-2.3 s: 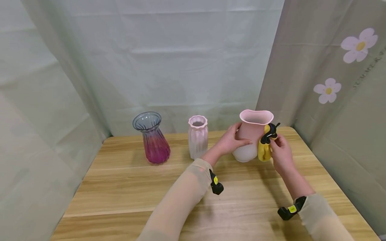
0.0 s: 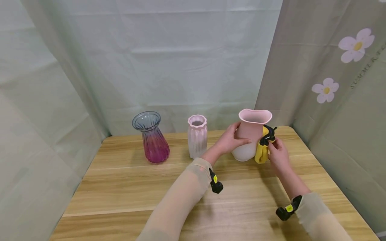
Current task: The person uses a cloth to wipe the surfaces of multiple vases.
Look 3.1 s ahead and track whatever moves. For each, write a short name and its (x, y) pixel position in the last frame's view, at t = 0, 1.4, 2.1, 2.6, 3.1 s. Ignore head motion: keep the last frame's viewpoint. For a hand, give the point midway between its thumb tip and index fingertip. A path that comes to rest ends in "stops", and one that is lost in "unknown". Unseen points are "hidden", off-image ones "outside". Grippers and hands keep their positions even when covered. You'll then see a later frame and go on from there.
yellow cloth with black trim: (264, 144) (281, 142) (280, 153) (277, 159) (278, 156)
right hand: (261, 139) (283, 139) (280, 151) (268, 160) (263, 158)

